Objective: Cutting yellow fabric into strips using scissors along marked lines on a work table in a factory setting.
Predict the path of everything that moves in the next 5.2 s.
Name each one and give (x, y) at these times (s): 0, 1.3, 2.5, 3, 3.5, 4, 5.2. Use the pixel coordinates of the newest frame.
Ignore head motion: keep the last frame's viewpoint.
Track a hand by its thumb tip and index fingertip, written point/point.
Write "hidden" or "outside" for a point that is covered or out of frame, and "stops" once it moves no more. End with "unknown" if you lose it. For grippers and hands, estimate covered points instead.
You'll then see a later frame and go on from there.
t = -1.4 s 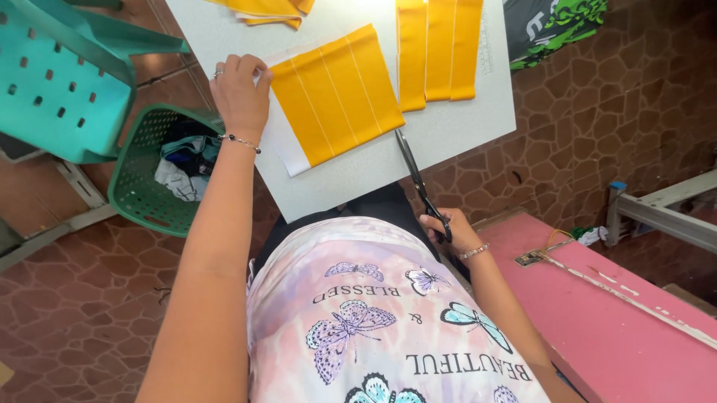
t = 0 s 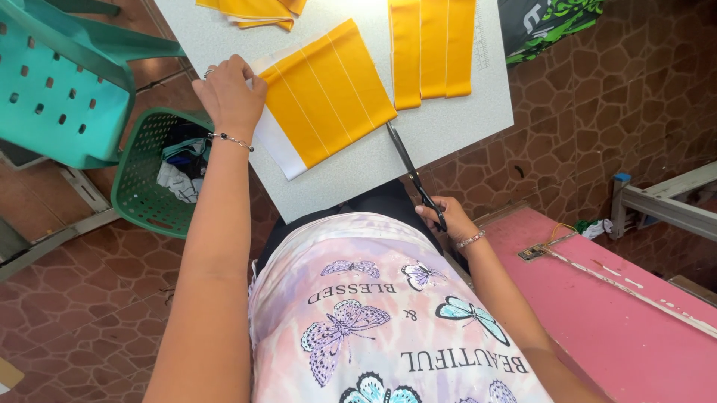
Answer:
black scissors: (416, 179) (395, 160) (375, 124) (370, 107) (411, 170) (386, 169) (372, 150)
left hand: (256, 77)/(249, 82) (314, 145)/(297, 87) (314, 150)/(305, 93) (315, 151)/(306, 94) (320, 136)/(303, 84) (317, 157)/(300, 103) (319, 165)/(305, 110)
right hand: (414, 209)/(427, 217) (393, 187)/(413, 199) (374, 154)/(387, 168) (365, 142)/(381, 152) (423, 203)/(433, 214) (389, 198)/(404, 207) (374, 184)/(399, 194)

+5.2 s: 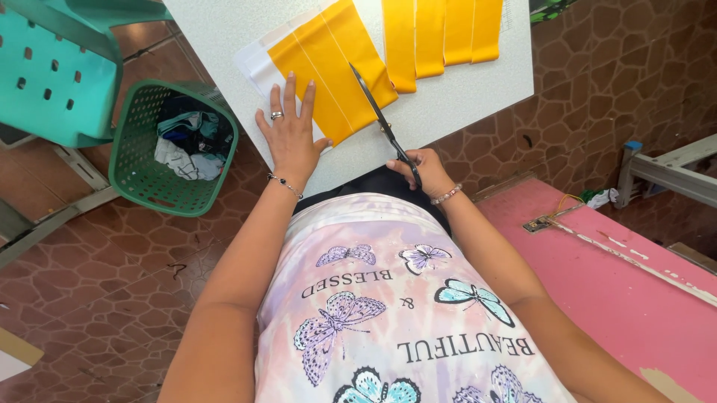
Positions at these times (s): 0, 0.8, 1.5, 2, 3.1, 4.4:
black scissors: (384, 125) (368, 96) (414, 140) (385, 149) (382, 147) (376, 133)
yellow fabric strip: hidden hidden (377, 31) (384, 45) stops
left hand: (327, 142)/(312, 83) (327, 145)/(314, 87) (328, 121)/(303, 60) (322, 137)/(287, 78) (325, 132)/(290, 75) (319, 117)/(279, 61)
right hand: (386, 162)/(413, 173) (367, 129)/(384, 144) (420, 168)/(435, 177) (390, 180)/(408, 188) (386, 178)/(401, 187) (380, 167)/(403, 177)

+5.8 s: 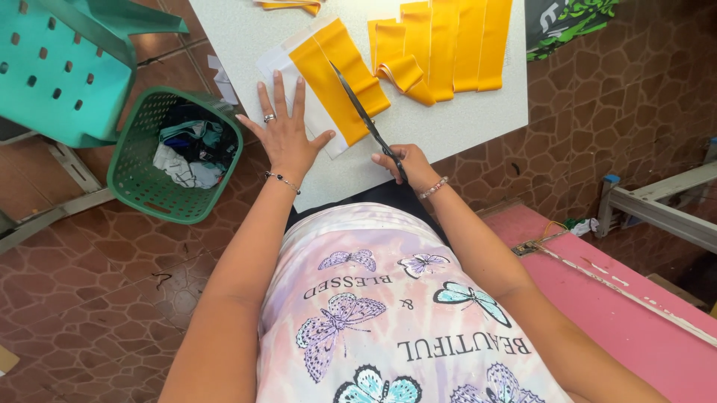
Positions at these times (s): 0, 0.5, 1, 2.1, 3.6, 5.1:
black scissors: (369, 122) (358, 109) (347, 90) (371, 160) (345, 125) (456, 93)
white fabric scrap: hidden hidden hidden (290, 90) (290, 90) (196, 87)
left hand: (331, 133)/(301, 78) (328, 135)/(301, 78) (331, 135)/(303, 79) (322, 128)/(289, 83) (321, 131)/(287, 83) (245, 102)/(219, 69)
right hand: (371, 155)/(393, 169) (361, 146)/(377, 157) (351, 126)/(369, 137) (376, 189)/(400, 194) (350, 157)/(368, 168) (437, 122)/(441, 143)

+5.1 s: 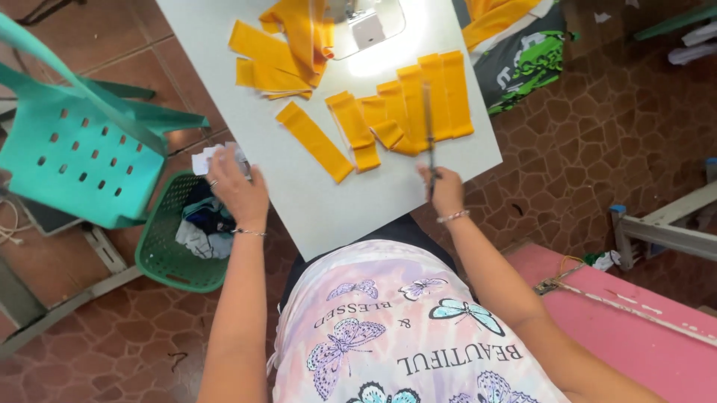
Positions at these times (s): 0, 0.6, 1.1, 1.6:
black scissors: (430, 143) (416, 159) (431, 32) (427, 20)
bunch of yellow fabric strips: (426, 101) (382, 97) (325, 20) (318, 28)
left hand: (254, 170)/(233, 146) (382, 110)/(367, 95) (338, 44)/(312, 11) (385, 44)/(365, 29)
right hand: (418, 167)/(425, 185) (422, 175)/(437, 187) (444, 57)/(461, 68) outside

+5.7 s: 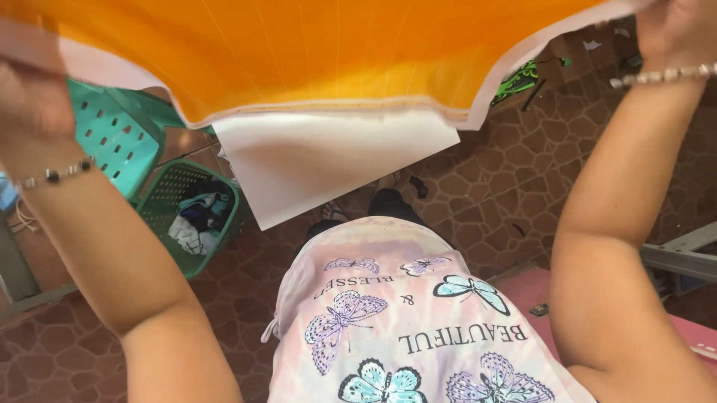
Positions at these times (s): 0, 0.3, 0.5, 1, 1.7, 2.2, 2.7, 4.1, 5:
black scissors: hidden (391, 18) (391, 18) (391, 18) (391, 18) (391, 18) (391, 18) (397, 17) (491, 82)
large yellow fabric sheet with white border: hidden (354, 124) (350, 142) (342, 142) (349, 143) (339, 136) (357, 144) (341, 145) (331, 149)

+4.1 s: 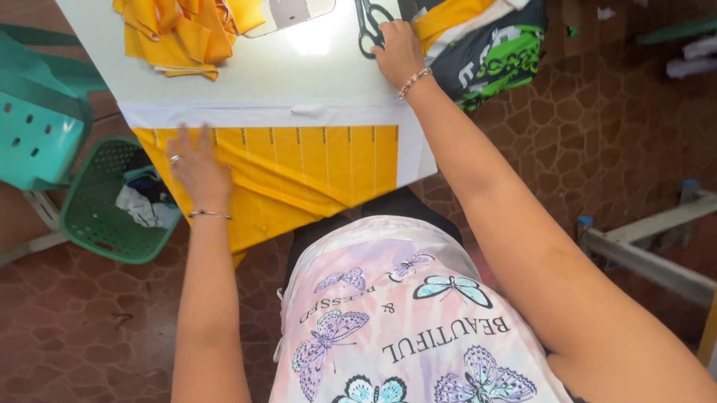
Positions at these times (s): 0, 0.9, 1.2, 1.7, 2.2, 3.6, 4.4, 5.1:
black scissors: (371, 20) (471, 128) (462, 123) (443, 123) (431, 126) (335, 153) (301, 153) (243, 153)
large yellow fabric sheet with white border: (294, 170) (281, 179) (285, 183) (287, 191) (288, 187) (269, 196) (269, 193) (256, 183)
left hand: (234, 165)/(215, 130) (407, 153)/(408, 151) (407, 152)/(409, 148) (414, 147)/(419, 146) (423, 145)/(430, 143) (399, 159)/(379, 127) (421, 160)/(402, 123) (427, 172)/(412, 128)
right hand: (374, 49)/(382, 29) (499, 143)/(502, 138) (487, 140)/(496, 132) (471, 134)/(482, 127) (457, 132)/(469, 125) (370, 150)/(380, 141) (335, 152)/(350, 143) (285, 157)/(302, 151)

